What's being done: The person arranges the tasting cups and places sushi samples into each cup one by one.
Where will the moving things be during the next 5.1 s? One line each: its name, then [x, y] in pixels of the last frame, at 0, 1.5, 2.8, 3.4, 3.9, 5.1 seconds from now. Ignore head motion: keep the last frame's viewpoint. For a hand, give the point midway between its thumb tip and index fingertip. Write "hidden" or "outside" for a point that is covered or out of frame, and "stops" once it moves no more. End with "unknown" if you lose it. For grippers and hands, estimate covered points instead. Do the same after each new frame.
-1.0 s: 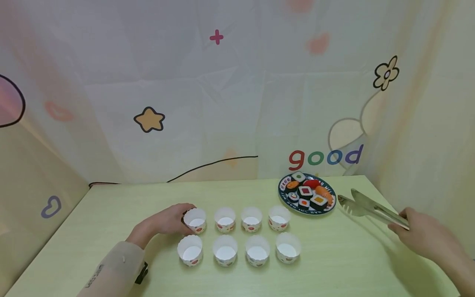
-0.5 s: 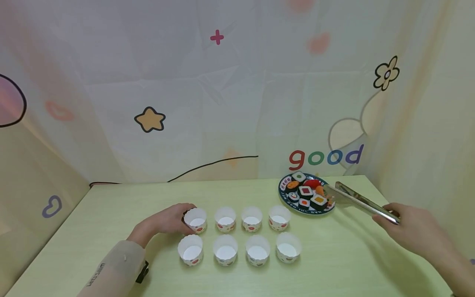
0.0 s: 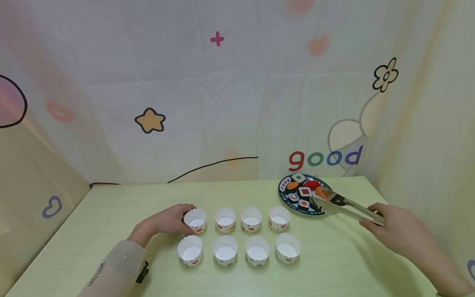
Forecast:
metal tongs: [347, 206] [342, 206] [331, 198] [306, 193] [283, 198] [239, 206]
sushi roll with yellow-orange center: hidden hidden [308, 191] [286, 187] [264, 192] [221, 203]
right hand: [357, 213] [354, 214] [342, 205] [318, 202] [296, 203] [258, 209]

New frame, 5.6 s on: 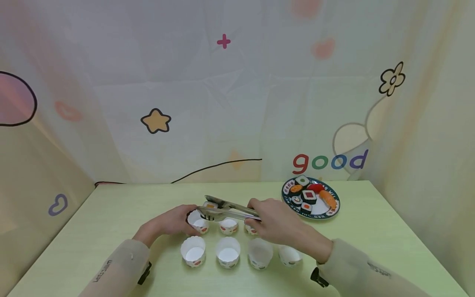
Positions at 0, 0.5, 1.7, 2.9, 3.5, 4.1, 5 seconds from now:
metal tongs: [229, 210] [221, 212] [217, 218] [217, 217] [219, 216] [223, 210] [253, 201]
sushi roll with yellow-orange center: [209, 210] [203, 211] [199, 217] [200, 217] [199, 217] [200, 221] [200, 221]
right hand: [249, 213] [242, 214] [239, 220] [239, 219] [239, 218] [242, 213] [267, 205]

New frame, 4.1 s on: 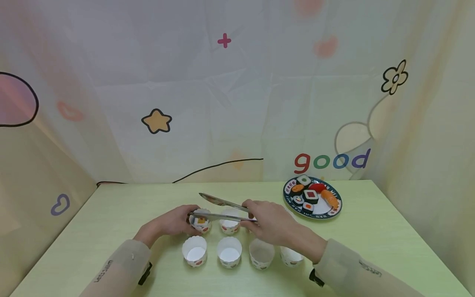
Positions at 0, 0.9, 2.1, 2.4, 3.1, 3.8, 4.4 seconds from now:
metal tongs: [224, 210] [254, 201] [306, 191] [320, 190] [344, 195] [349, 203] [350, 203]
left hand: [209, 219] [210, 218] [228, 213] [231, 213] stops
right hand: [244, 213] [269, 205] [317, 198] [329, 199] [355, 207] [358, 212] [358, 212]

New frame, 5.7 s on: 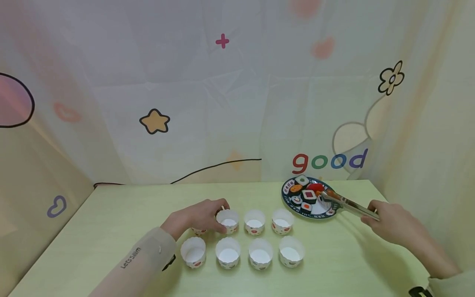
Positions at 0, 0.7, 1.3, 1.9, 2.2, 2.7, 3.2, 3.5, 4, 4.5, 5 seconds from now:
metal tongs: [350, 205] [347, 202] [349, 202] [347, 203] [344, 206] [348, 204] [346, 204] [347, 203] [343, 196] [326, 198] [310, 200]
orange salmon nigiri: [327, 196] [327, 194] [329, 195] [329, 196] [325, 199] [327, 197] [326, 198] [325, 196] [319, 190] [301, 191] [283, 192]
right hand: [358, 212] [358, 213] [359, 211] [359, 213] [355, 215] [358, 212] [356, 212] [357, 211] [352, 208] [335, 209] [321, 209]

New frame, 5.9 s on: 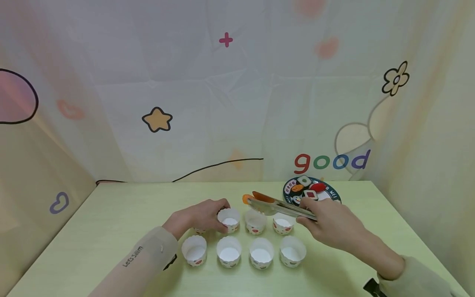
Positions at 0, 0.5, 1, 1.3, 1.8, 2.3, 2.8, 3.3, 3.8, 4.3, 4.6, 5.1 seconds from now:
metal tongs: [281, 207] [268, 211] [258, 215] [255, 215] [252, 218] [249, 218] [247, 216] [250, 215] [250, 215] [261, 205] [273, 200] [294, 197]
orange salmon nigiri: [255, 201] [242, 206] [234, 211] [232, 212] [231, 215] [231, 217] [231, 217] [231, 218] [231, 218] [236, 219] stops
left hand: [232, 216] [232, 216] [232, 217] [232, 217] [232, 217] [233, 217] [232, 218] [233, 217] [233, 217] [234, 217] [236, 217] [246, 215]
right hand: [296, 212] [284, 216] [277, 220] [275, 220] [273, 221] [270, 219] [268, 216] [270, 216] [271, 217] [279, 211] [288, 206] [307, 205]

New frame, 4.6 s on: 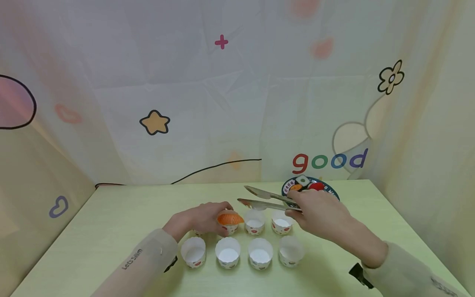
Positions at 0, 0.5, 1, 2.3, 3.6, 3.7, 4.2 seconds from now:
metal tongs: [271, 200] [292, 196] [310, 193] [332, 204] stops
left hand: [235, 218] [245, 216] [250, 214] [253, 212] [255, 216] stops
right hand: [287, 206] [305, 205] [321, 204] [341, 212] [342, 216] [342, 216] [339, 214]

